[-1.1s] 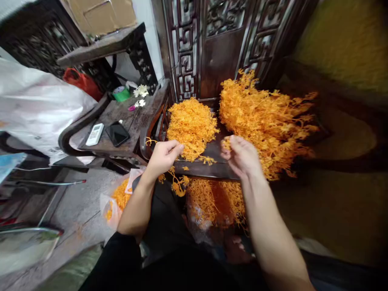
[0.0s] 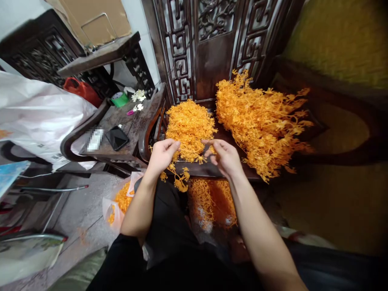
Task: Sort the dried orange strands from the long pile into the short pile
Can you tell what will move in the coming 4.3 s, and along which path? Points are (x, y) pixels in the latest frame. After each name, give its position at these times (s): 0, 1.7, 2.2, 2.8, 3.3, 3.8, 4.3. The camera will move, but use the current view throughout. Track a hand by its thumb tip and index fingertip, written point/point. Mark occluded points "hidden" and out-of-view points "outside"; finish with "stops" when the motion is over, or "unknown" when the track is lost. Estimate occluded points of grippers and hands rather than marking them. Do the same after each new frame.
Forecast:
small orange branched sprig: (177, 174) (168, 171) (177, 167) (172, 164) (170, 148) (172, 147) (174, 146)
left hand: (181, 142)/(177, 153) (153, 129)/(160, 140) (161, 131)/(168, 140) (152, 130)/(159, 139) (157, 126)/(164, 133) unknown
right hand: (215, 140)/(213, 142) (187, 141)/(185, 140) (178, 148)/(176, 150) (219, 144)/(227, 147) (201, 147)/(201, 147) (247, 136)/(241, 145) (179, 157)/(181, 160)

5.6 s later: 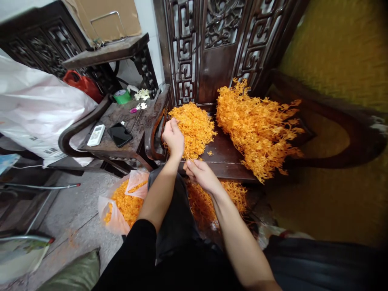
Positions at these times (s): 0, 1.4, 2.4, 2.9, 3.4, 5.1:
small orange branched sprig: (184, 154) (225, 155) (177, 141) (175, 140) (178, 142) hidden
left hand: (174, 118)/(179, 122) (224, 152)/(218, 155) (181, 133)/(183, 135) (180, 133)/(183, 138) (186, 133)/(187, 140) (232, 227)/(241, 215)
right hand: (186, 160)/(185, 170) (219, 168)/(221, 180) (218, 147)/(215, 145) (213, 154)/(209, 150) (187, 168)/(186, 163) unknown

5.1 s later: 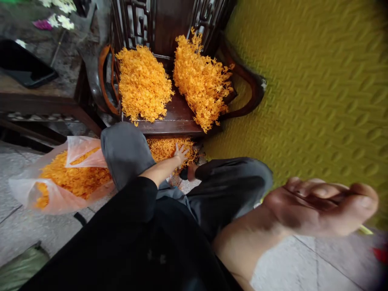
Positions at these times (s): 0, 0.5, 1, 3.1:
left hand: (186, 168)/(191, 159) (174, 168)/(176, 153) (190, 155)/(191, 152) unknown

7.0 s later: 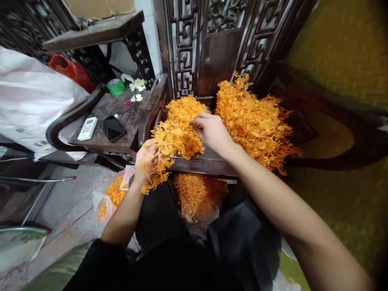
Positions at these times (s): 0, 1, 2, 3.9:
large orange branched sprig: (165, 150) (217, 165) (214, 172) (217, 158)
right hand: (196, 128)/(190, 128) (228, 149)/(218, 145) (235, 161)/(223, 152) (233, 150)/(230, 153)

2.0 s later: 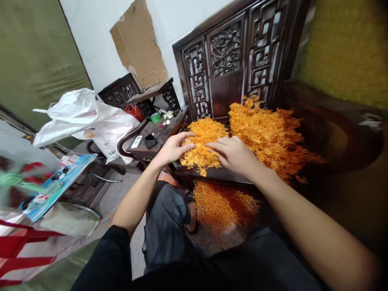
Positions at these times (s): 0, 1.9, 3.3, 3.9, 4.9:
large orange branched sprig: (200, 157) (214, 156) (213, 154) (224, 149) (223, 165)
left hand: (196, 146)/(196, 139) (199, 147)/(198, 143) (209, 145)/(210, 148) (196, 125)/(200, 130) (199, 140)/(199, 142)
right hand: (214, 151)/(207, 146) (224, 149)/(224, 152) (210, 141)/(218, 151) (222, 142)/(228, 148) (216, 151)/(218, 154)

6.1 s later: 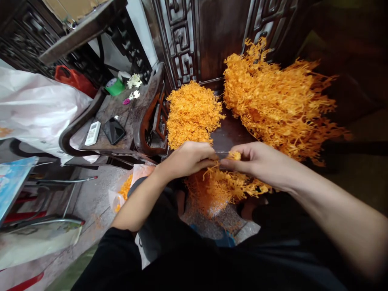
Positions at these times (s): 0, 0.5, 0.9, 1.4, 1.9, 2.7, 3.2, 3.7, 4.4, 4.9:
large orange branched sprig: (238, 179) (231, 175) (216, 177) (242, 162) (244, 167) (218, 173) (229, 174) (275, 187) (265, 174) (268, 174)
left hand: (217, 162)/(215, 163) (236, 166)/(232, 164) (200, 124)/(202, 128) (191, 135)/(188, 130) (188, 129)/(188, 127) (215, 157)/(214, 156) (200, 132)/(187, 145) (184, 115)/(179, 127) (232, 146)/(231, 137) (205, 136)/(202, 140)
right hand: (218, 165)/(235, 169) (218, 163)/(227, 167) (215, 180)/(229, 189) (244, 145)/(243, 142) (254, 136)/(251, 132) (213, 161)/(217, 165) (216, 157)/(221, 166) (258, 157)/(256, 162) (245, 153)/(240, 154) (265, 157)/(270, 165)

